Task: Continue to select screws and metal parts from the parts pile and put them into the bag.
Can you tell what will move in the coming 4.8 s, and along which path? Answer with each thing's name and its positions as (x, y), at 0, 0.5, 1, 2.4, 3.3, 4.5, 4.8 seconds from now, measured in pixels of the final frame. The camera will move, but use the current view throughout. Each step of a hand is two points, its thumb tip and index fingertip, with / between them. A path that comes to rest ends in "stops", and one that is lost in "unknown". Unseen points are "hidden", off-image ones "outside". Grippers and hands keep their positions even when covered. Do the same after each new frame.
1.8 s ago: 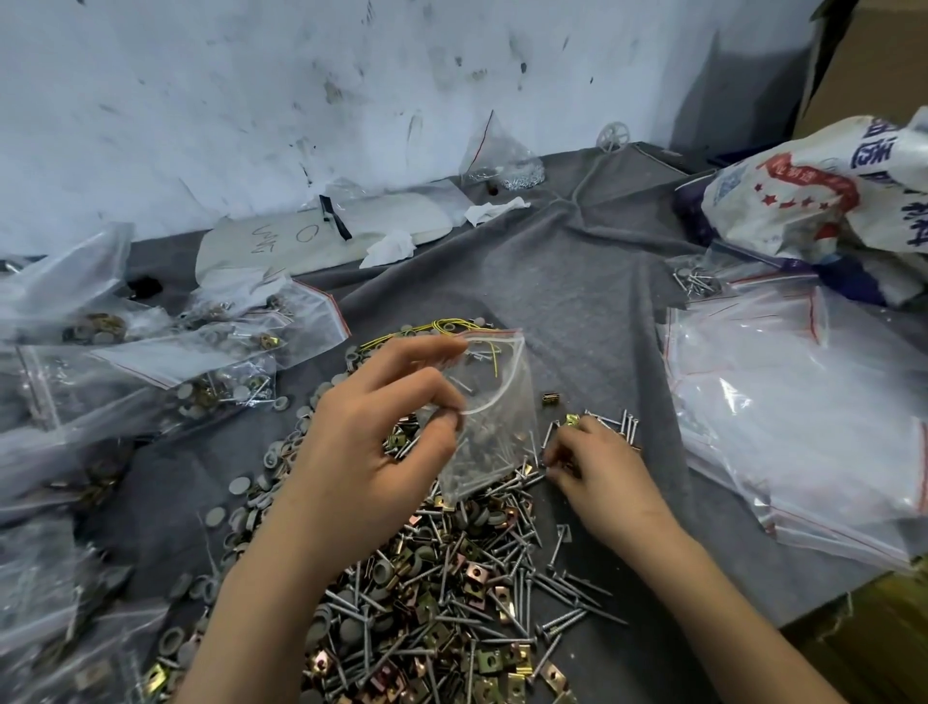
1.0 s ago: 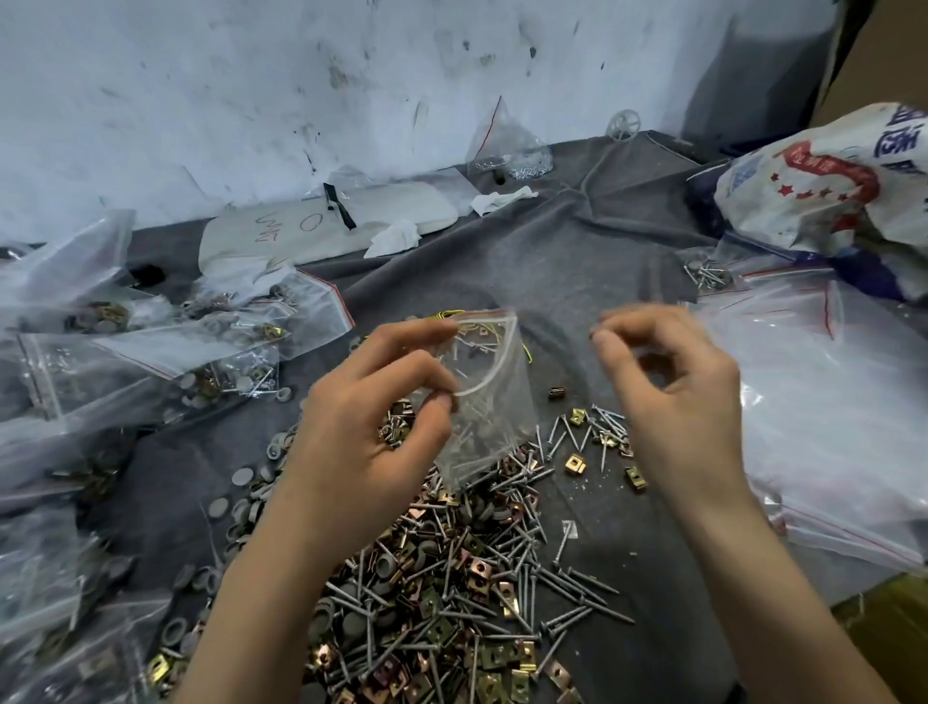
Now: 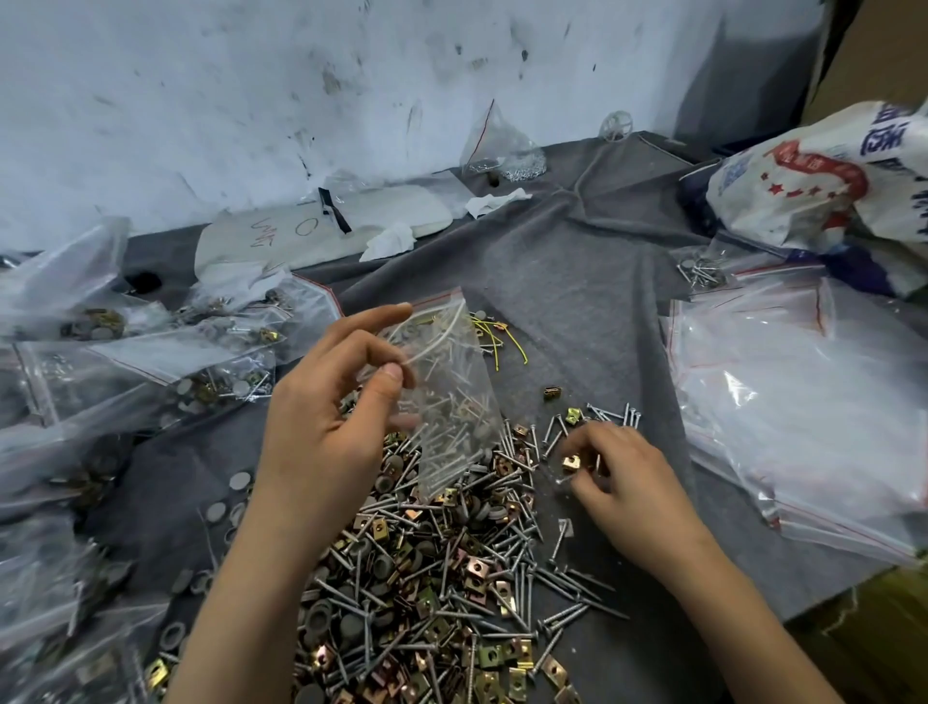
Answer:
small clear zip bag with red strip: (450, 392) (452, 396) (451, 396) (439, 403) (489, 430) (464, 426) (464, 429)
long silver screw: (570, 478) (553, 506) (566, 467) hidden hidden hidden hidden
brass clip nut: hidden hidden hidden (568, 418) (473, 393) hidden hidden
left hand: (392, 365)/(412, 387) (399, 368)/(417, 392) (400, 371)/(417, 390) (396, 375)/(412, 394) (451, 411)/(469, 429) (431, 410)/(447, 429) (435, 404)/(452, 419)
right hand: (570, 465)/(559, 453) (568, 492)/(555, 486) (578, 469)/(575, 469) (540, 422)/(532, 411) (483, 341)/(477, 307) (503, 337)/(506, 323) (507, 334)/(498, 330)

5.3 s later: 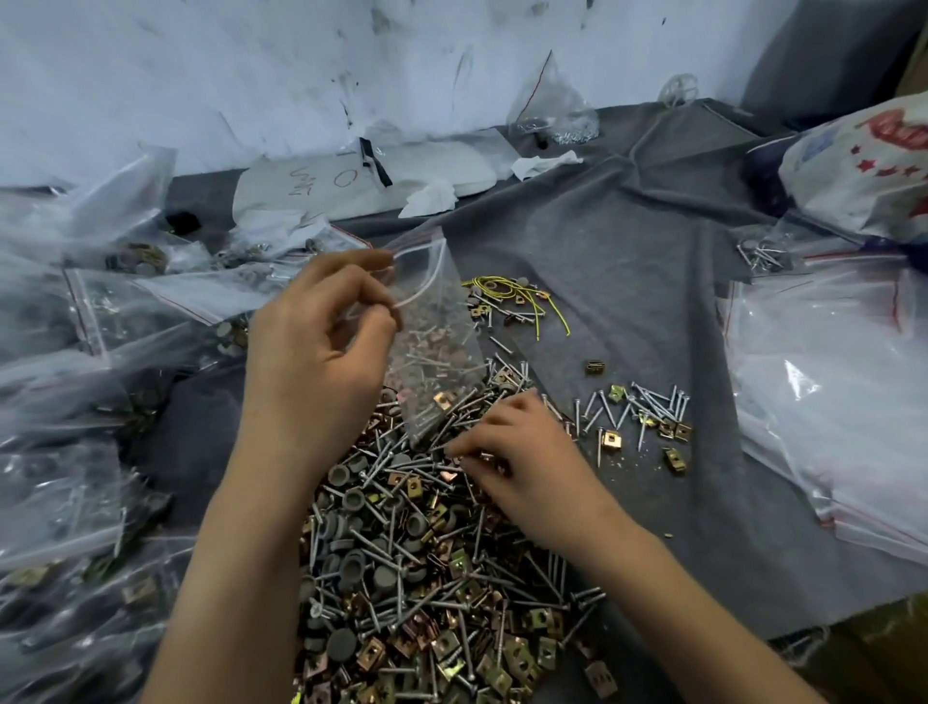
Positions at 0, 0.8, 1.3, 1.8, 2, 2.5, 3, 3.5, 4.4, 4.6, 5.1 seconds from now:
small clear zip bag with red strip: (432, 334) (420, 337) (459, 374) (467, 380) (470, 384) (475, 393) (474, 400) (478, 408) (478, 401) (481, 401) (492, 371)
brass clip nut: hidden (486, 391) (480, 366) (487, 361) (488, 362) (487, 378) (490, 388) (494, 395) (495, 346) (484, 349) (486, 331)
copper-coloured clip nut: hidden (482, 385) (474, 364) hidden hidden hidden hidden (484, 393) (488, 338) (475, 346) (471, 331)
left hand: (379, 305)/(398, 322) (371, 303)/(392, 323) (472, 343)/(460, 361) (487, 363)/(481, 368) (480, 359)/(481, 362) (475, 364)/(473, 376) (478, 375)/(476, 390) (475, 380)/(478, 393) (482, 354)/(486, 371) (479, 359)/(467, 394) (477, 344)/(466, 374)
right hand: (457, 454)/(439, 443) (490, 392)/(469, 377) (477, 382)/(485, 366) (476, 373)/(512, 330) (476, 375)/(512, 327) (485, 390)/(526, 341) (482, 401)/(533, 382) (501, 411)/(551, 396) (496, 363)/(491, 335) (480, 370)/(473, 325) (491, 338)/(489, 315)

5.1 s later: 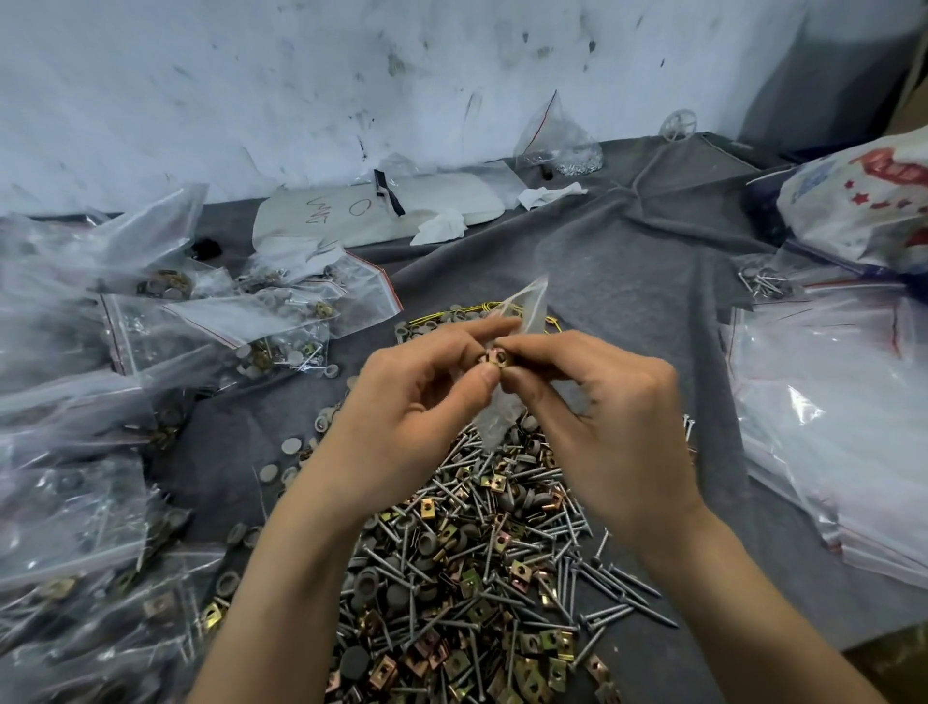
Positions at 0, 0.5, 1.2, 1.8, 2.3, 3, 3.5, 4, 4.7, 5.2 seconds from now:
small clear zip bag with red strip: (506, 395) (502, 383) (509, 373) (507, 371) (492, 388) (494, 418) (509, 405) (509, 395) (499, 405) (498, 394)
brass clip nut: (500, 357) (512, 350) (502, 351) (522, 339) (517, 345) (511, 346) (557, 311) (535, 323) hidden hidden
copper-coloured clip nut: (486, 357) (500, 347) (493, 345) (510, 342) (507, 349) (504, 346) (511, 368) (491, 352) (478, 345) hidden
left hand: (493, 370)/(481, 397) (506, 356)/(490, 389) (490, 354)/(481, 390) (501, 342)/(527, 356) (516, 368)/(513, 370) (510, 371)/(528, 385) (515, 399)/(519, 399) (499, 368)/(498, 373) (483, 356)/(489, 342) (477, 374)/(464, 374)
right hand: (505, 364)/(503, 342) (508, 360)/(511, 343) (497, 365)/(504, 358) (524, 345)/(529, 313) (526, 352)/(516, 310) (516, 325)/(511, 313) (554, 317)/(546, 319) (543, 322)/(532, 321) (540, 350)/(496, 337) (548, 319)/(541, 303)

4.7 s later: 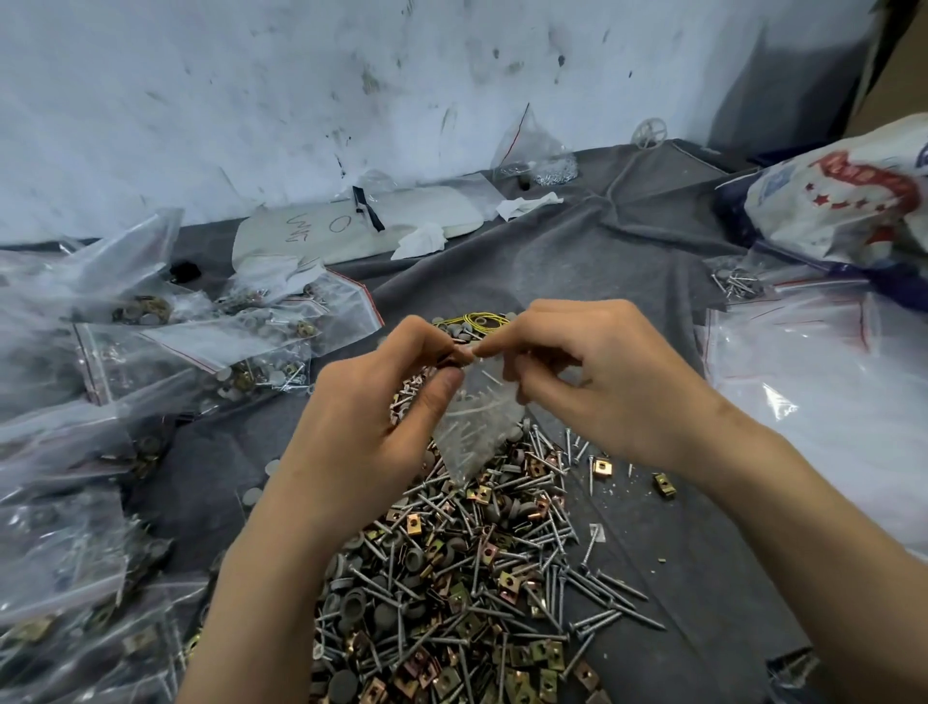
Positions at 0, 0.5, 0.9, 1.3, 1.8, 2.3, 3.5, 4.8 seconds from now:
small clear zip bag with red strip: (476, 418) (474, 407) (370, 359) (403, 371) (450, 392) (397, 381) (514, 410) (447, 397)
brass clip nut: hidden hidden hidden hidden hidden (471, 493) (539, 325) hidden
left hand: (457, 371)/(463, 357) (454, 388)/(442, 389) (352, 325)/(349, 331) (381, 343)/(386, 345) (424, 357)/(434, 359) (365, 336)/(383, 333) (500, 389)/(512, 395) (433, 364)/(444, 366)
right hand: (514, 362)/(470, 351) (520, 331)/(511, 316) (385, 526)/(386, 496) (444, 410)/(438, 397) (494, 297)/(473, 286) (464, 494)/(470, 473) (547, 328)/(576, 326) (537, 350)/(541, 344)

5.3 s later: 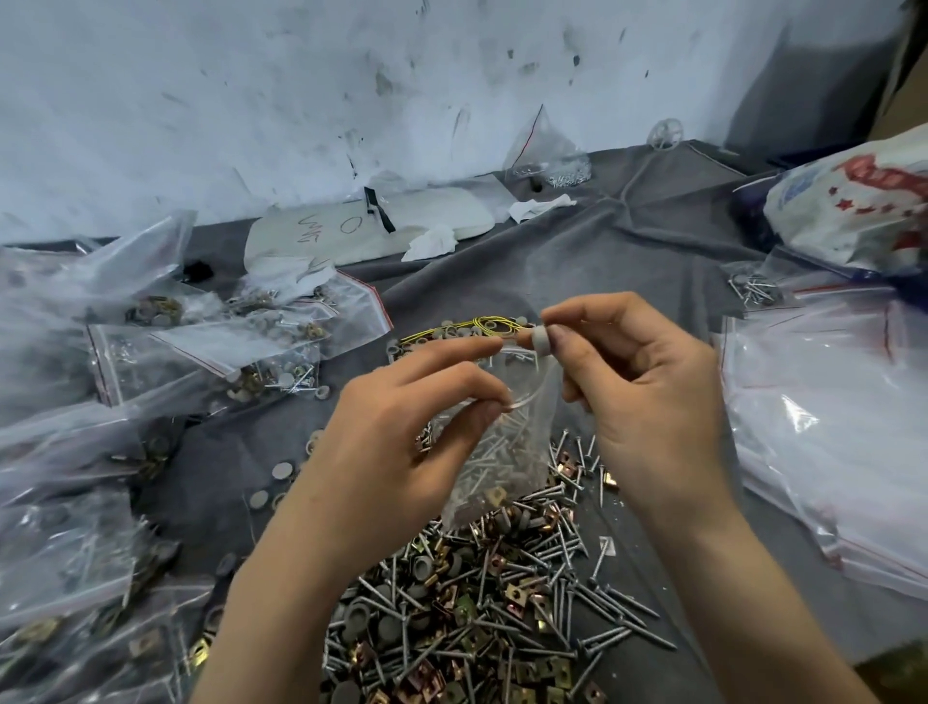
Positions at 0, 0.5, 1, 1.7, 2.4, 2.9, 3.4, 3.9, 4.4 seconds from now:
small clear zip bag with red strip: (505, 438) (494, 419) (490, 420) (475, 410) (452, 406) (495, 418) (455, 415) (448, 420) (481, 426)
grey plastic cap: hidden hidden hidden hidden hidden hidden hidden (517, 454) (487, 345)
left hand: (502, 400)/(510, 405) (476, 389)/(488, 390) (474, 391)/(483, 392) (453, 388)/(468, 381) (427, 377)/(446, 369) (476, 408)/(489, 398) (437, 383)/(452, 382) (416, 384)/(429, 383) (463, 396)/(475, 396)
right hand: (541, 334)/(539, 324) (537, 436)/(534, 420) (549, 399)/(537, 378) (562, 417)/(546, 408) (545, 454)/(548, 449) (505, 336)/(496, 308) (501, 468)/(507, 450) (515, 461)/(510, 456) (492, 337)/(487, 318)

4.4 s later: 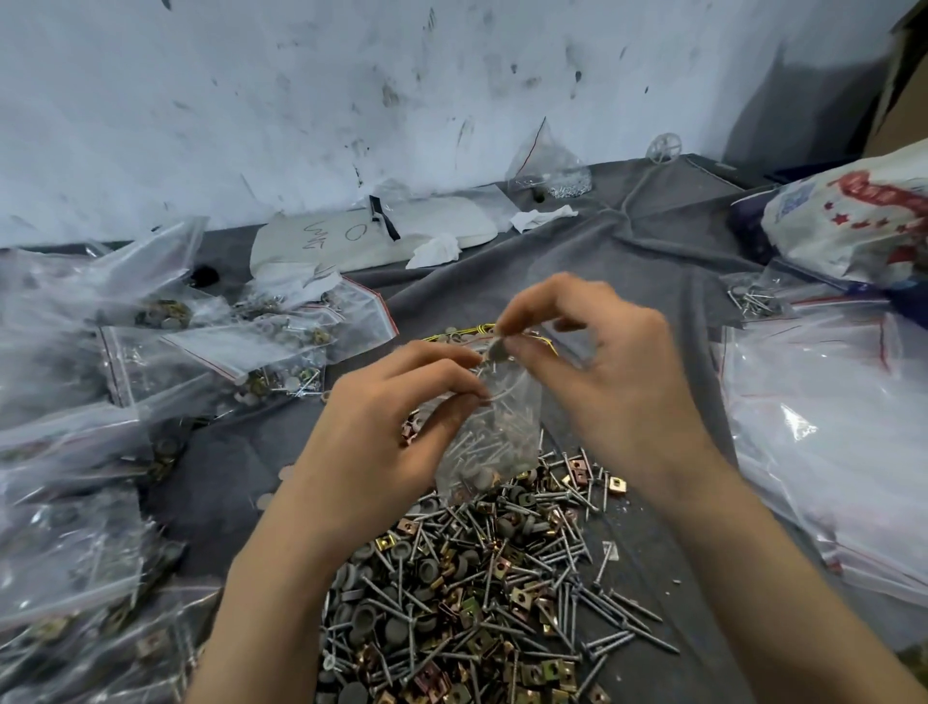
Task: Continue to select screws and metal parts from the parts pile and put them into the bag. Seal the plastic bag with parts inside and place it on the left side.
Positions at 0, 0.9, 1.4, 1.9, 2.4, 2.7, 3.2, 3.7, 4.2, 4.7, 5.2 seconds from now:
small clear zip bag with red strip: (490, 428) (443, 405) (474, 433) (452, 409) (457, 412) (477, 425) (449, 408) (407, 420) (391, 422) (456, 446) (505, 452)
grey plastic cap: hidden hidden hidden hidden (514, 450) (484, 352) hidden hidden hidden hidden hidden
left hand: (473, 398)/(484, 400) (425, 372)/(437, 374) (491, 406)/(498, 409) (435, 381)/(448, 378) (441, 387)/(454, 385) (479, 407)/(483, 408) (404, 369)/(422, 366) (324, 377)/(344, 368) (325, 376)/(344, 371) (445, 396)/(458, 325) (465, 409)/(457, 310)
right hand: (502, 342)/(497, 324) (518, 462)/(516, 458) (505, 360)/(491, 343) (503, 448)/(506, 444) (503, 444)/(515, 443) (496, 340)/(492, 332) (580, 441)/(573, 433) (572, 452)/(567, 449) (431, 472)/(438, 431) (484, 418)/(484, 388) (513, 427)/(527, 424)

